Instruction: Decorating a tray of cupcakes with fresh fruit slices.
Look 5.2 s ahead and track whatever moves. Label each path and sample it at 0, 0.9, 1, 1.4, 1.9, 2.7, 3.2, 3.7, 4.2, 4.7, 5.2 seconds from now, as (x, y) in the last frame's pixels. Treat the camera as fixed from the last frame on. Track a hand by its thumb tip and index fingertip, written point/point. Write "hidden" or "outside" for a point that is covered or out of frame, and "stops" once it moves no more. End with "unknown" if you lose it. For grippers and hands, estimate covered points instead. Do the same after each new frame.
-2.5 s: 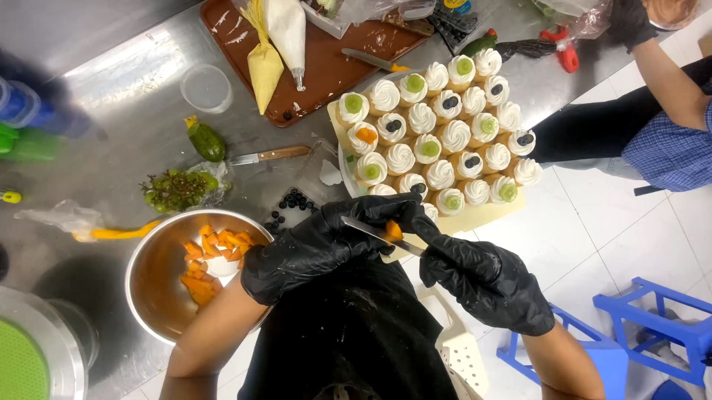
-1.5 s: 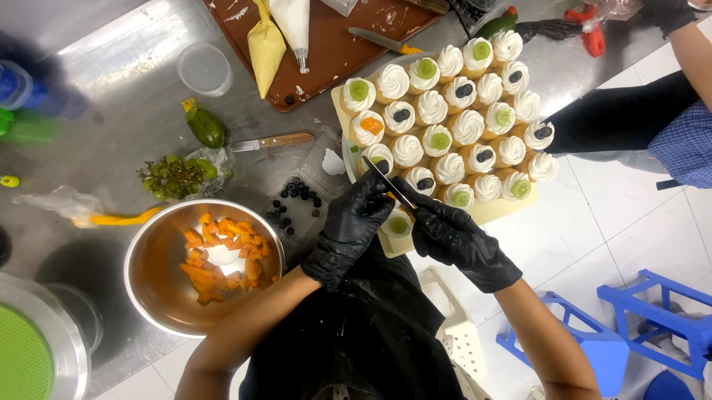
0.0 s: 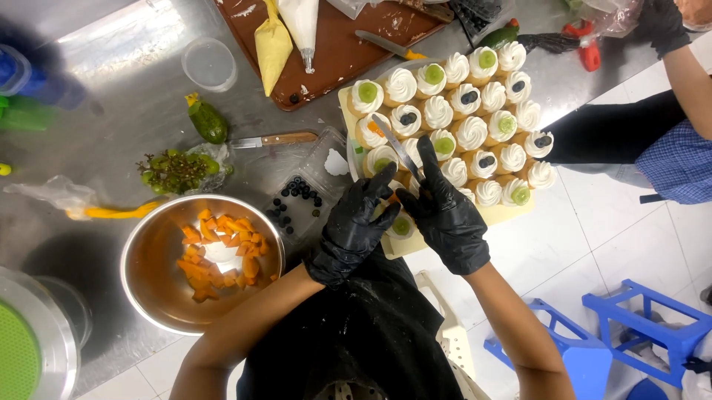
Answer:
long steel knife with wooden handle: (409, 164) (430, 180) (417, 211) (351, 237) (344, 247) (332, 242) (428, 223) (453, 198) (455, 181) (469, 198) (443, 208)
orange mango piece: hidden hidden hidden hidden hidden (311, 231) (420, 217) (443, 193) (413, 193) (437, 192) (445, 195)
left hand: (396, 209)/(391, 163) (286, 187)/(282, 163) (231, 214)/(227, 209) (243, 240)/(232, 224) (258, 223)/(251, 205) (304, 249)/(317, 231) (424, 237)/(429, 220) (443, 211)/(447, 197) (419, 208)/(421, 185) (436, 205)/(442, 195) (442, 211)/(442, 209)
right hand: (401, 198)/(426, 142) (417, 225)/(443, 166) (414, 247)/(417, 193) (370, 276)/(358, 242) (369, 283)/(351, 250) (365, 272)/(350, 232) (458, 263)/(452, 219) (472, 221)/(462, 183) (476, 201)/(462, 163) (479, 229)/(463, 180) (478, 245)/(460, 206)

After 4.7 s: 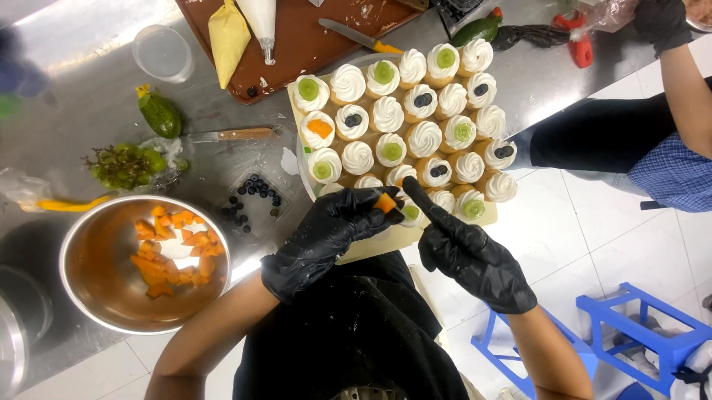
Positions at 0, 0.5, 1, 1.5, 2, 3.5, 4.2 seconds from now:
long steel knife with wooden handle: (418, 211) (402, 216) (421, 212) (415, 182) (394, 174) (455, 199) (488, 153)
orange mango piece: (385, 203) (397, 208) (402, 226) (393, 235) (338, 229) (451, 193) (464, 166)
small orange mango slice: hidden hidden (404, 215) (416, 193) hidden (402, 176) (402, 176)
left hand: (382, 217)/(392, 206) (391, 223)/(393, 220) (389, 224)/(406, 215) (387, 223)/(404, 215) (325, 221)/(342, 205) (454, 200)/(457, 200) (470, 152)/(476, 136)
right hand: (425, 245)/(414, 191) (438, 256)/(419, 215) (438, 238)/(428, 219) (418, 204)/(427, 184) (414, 193)/(414, 171) (473, 223)/(477, 191) (508, 177)/(483, 172)

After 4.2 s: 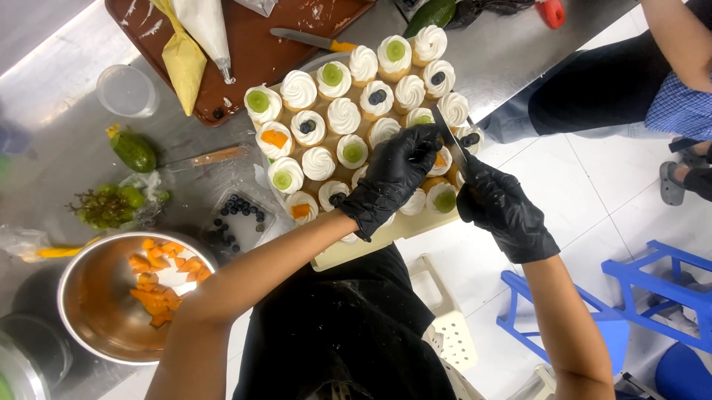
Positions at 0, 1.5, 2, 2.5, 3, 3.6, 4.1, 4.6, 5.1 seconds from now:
long steel knife with wooden handle: (454, 147) (440, 216) (443, 211) (458, 224) (470, 209) (272, 308) (273, 292) (258, 305) (258, 291)
left hand: (434, 149)/(438, 132) (434, 110)/(458, 129) (455, 122)/(475, 115) (458, 107)/(478, 133) (239, 83)/(318, 111) (125, 309)/(94, 294) (181, 257)/(172, 258) (193, 249)/(197, 240) (161, 301)/(168, 266)
right hand: (475, 170)/(454, 166) (460, 263)/(449, 222) (465, 250)/(452, 216) (474, 252)/(462, 220) (483, 256)/(478, 208) (321, 325)/(298, 305) (291, 304)/(276, 281) (286, 327)/(273, 296) (279, 321)/(271, 289)

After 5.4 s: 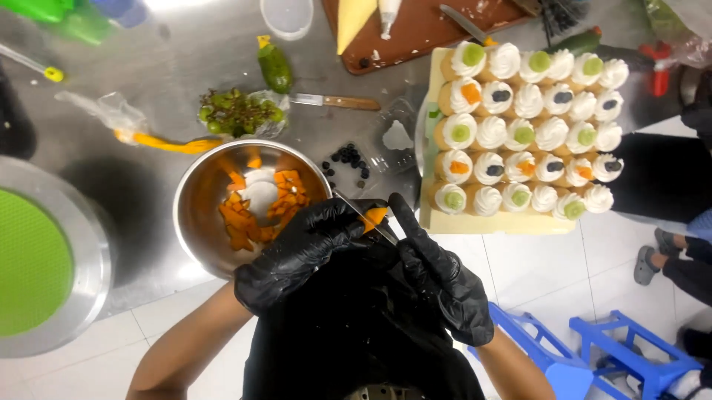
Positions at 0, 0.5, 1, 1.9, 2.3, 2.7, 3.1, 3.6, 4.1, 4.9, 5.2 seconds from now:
long steel knife with wooden handle: (380, 229) (431, 232) (498, 202) (539, 160) (580, 45) (549, 85) (555, 62) (590, 50) (547, 80) (572, 77) (559, 73)
orange mango piece: (374, 218) (457, 235) (475, 202) (511, 157) (544, 75) (533, 80) (523, 84) (526, 73) (545, 78) (534, 100) (520, 93)
small orange mango slice: hidden hidden hidden hidden hidden hidden hidden hidden hidden (539, 94) (519, 89)
left hand: (355, 230)/(361, 226) (443, 243)/(455, 233) (471, 209)/(477, 191) (503, 161)/(512, 147) (534, 81)/(545, 73) (516, 90)/(519, 84) (516, 84)/(526, 75) (519, 68)/(531, 59) (530, 82)/(542, 70) (528, 97)/(546, 82) (520, 91)/(531, 85)
right hand: (412, 269)/(410, 232) (463, 287)/(470, 250) (506, 221)/(502, 184) (518, 174)/(521, 141) (556, 87)/(557, 60) (536, 97)/(537, 78) (544, 88)/(549, 72) (576, 84)/(583, 45) (568, 124)/(578, 73) (549, 108)/(550, 77) (546, 97)/(554, 74)

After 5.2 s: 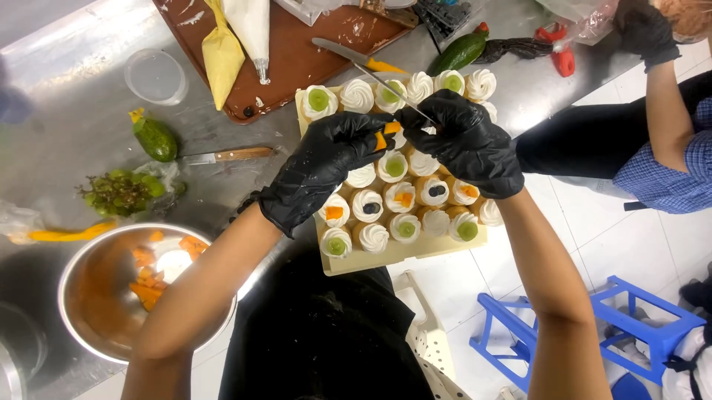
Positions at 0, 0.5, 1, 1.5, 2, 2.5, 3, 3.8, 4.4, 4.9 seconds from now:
long steel knife with wooden handle: (418, 110) (406, 115) (405, 112) (395, 116) (409, 106) (398, 165) (436, 178) (484, 100) (515, 95) (487, 111)
orange mango piece: (380, 141) (396, 140) (398, 143) (383, 143) (357, 143) (401, 153) (445, 173) (481, 114) (470, 122) (470, 113)
small orange mango slice: (392, 128) (406, 130) (408, 131) (407, 127) stops
left hand: (378, 141)/(391, 129) (396, 138)/(403, 130) (396, 142)/(401, 137) (381, 146)/(391, 130) (351, 148)/(364, 121) (389, 164)/(399, 156) (435, 177)/(448, 153) (468, 118)/(468, 115) (468, 125)/(480, 98) (487, 115)/(490, 91)
right hand: (413, 136)/(415, 112) (410, 144)/(411, 116) (411, 143)/(412, 116) (411, 139)/(411, 116) (415, 133)/(418, 100) (436, 201)/(432, 162) (460, 204)/(453, 164) (485, 125)/(493, 103) (502, 116)/(503, 96) (490, 139)/(500, 111)

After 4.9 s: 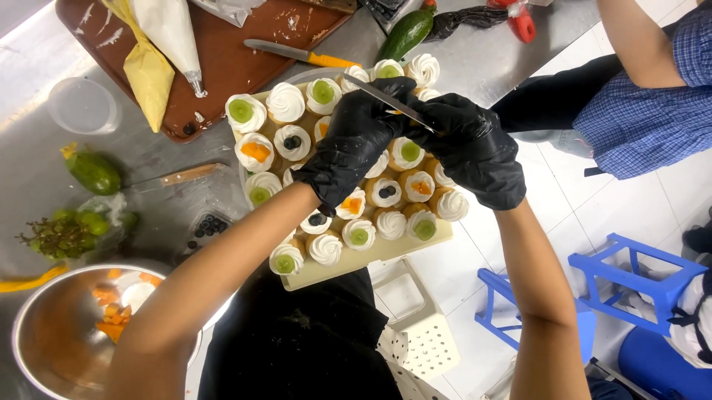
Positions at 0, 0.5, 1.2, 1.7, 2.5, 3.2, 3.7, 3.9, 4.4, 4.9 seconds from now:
long steel knife with wooden handle: (407, 110) (400, 106) (381, 111) (392, 104) (262, 206) (180, 271) (171, 270) (166, 273) (167, 310) (298, 321)
steel bowl of mango pieces: (106, 338) (106, 338) (106, 338) (106, 338) (106, 338) (139, 317) (137, 314) (135, 316) (142, 306) (96, 346)
left hand: (411, 112)/(413, 86) (374, 130)/(378, 110) (162, 243)/(159, 202) (115, 245)/(142, 206) outside (140, 321)/(113, 297) (160, 310)/(164, 290) (161, 310)/(165, 287) (147, 319)/(142, 290) (162, 247)/(145, 205)
right hand: (416, 139)/(420, 108) (412, 128)/(418, 105) (406, 130)/(410, 110) (403, 131)/(402, 93) (423, 152)/(428, 111) (203, 275)/(196, 270) (193, 285)/(174, 250) (189, 287)/(170, 256) (190, 323)/(173, 277) (320, 334)/(311, 311)

